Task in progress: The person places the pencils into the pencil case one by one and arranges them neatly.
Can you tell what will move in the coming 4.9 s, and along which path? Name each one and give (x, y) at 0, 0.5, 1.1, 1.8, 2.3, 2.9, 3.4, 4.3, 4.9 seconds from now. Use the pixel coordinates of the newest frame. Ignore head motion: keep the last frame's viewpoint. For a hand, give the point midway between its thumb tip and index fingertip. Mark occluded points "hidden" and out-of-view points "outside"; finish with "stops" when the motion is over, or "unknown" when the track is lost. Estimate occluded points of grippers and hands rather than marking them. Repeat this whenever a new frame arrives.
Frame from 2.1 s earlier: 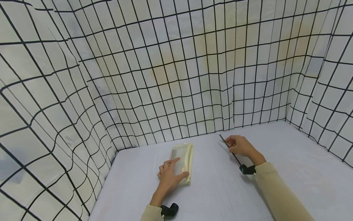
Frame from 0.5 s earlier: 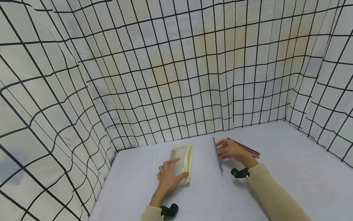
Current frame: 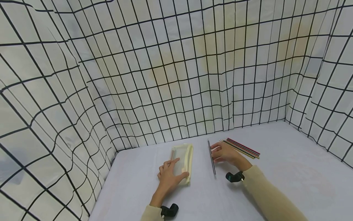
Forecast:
dark pencil: (212, 158) (203, 163) (196, 164) (191, 164) hidden hidden hidden hidden hidden
right hand: (204, 152) (196, 158) (189, 158) (183, 156) (183, 158) (194, 152) (205, 149) (220, 146) (226, 146)

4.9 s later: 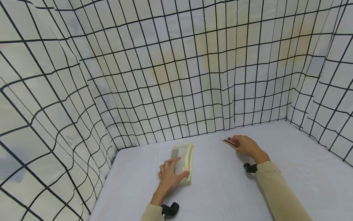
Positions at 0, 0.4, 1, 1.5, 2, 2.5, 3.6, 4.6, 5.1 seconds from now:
yellow pencil: (237, 149) (237, 149) (237, 151) (237, 151) (234, 149) (230, 147) (223, 146) (214, 150) (209, 155)
right hand: (227, 145) (227, 146) (227, 148) (226, 146) (224, 145) (221, 143) (214, 141) (206, 145) (201, 150)

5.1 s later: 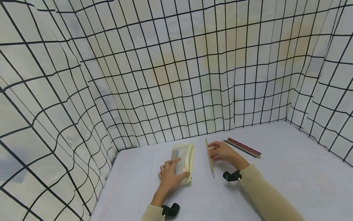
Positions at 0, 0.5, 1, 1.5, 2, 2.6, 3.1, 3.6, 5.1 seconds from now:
yellow pencil: (210, 156) (203, 161) (198, 164) (194, 163) (191, 164) hidden hidden hidden hidden
right hand: (201, 151) (195, 156) (190, 158) (186, 156) (184, 156) (184, 158) (193, 152) (208, 146) (227, 145)

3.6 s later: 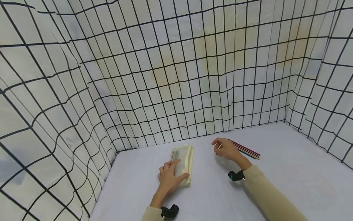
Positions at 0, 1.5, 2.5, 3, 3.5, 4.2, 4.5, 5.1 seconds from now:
dark pencil: (240, 150) (240, 150) (238, 151) (237, 151) (233, 151) (228, 153) (224, 154) (220, 155)
right hand: (207, 148) (226, 146) (228, 149) (228, 149) (224, 149) (218, 150) (214, 150) (211, 150)

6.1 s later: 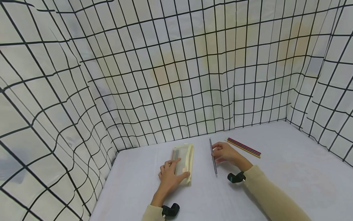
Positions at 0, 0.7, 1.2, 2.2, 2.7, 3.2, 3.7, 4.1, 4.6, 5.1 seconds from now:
dark pencil: (213, 157) (206, 162) (198, 163) (190, 164) hidden hidden hidden hidden hidden hidden
right hand: (205, 151) (197, 157) (190, 158) (183, 158) (186, 158) (197, 148) (214, 144) (220, 144) (226, 145) (229, 146)

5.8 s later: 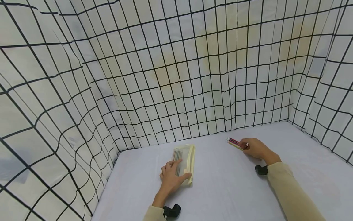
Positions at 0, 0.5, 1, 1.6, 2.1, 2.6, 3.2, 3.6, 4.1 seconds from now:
yellow pencil: (244, 150) (243, 151) (243, 152) (241, 151) (238, 149) (233, 146) (227, 149) (221, 152) (216, 156)
right hand: (234, 149) (234, 148) (233, 148) (230, 146) (227, 144) (223, 142) (218, 143) (212, 147) (208, 149)

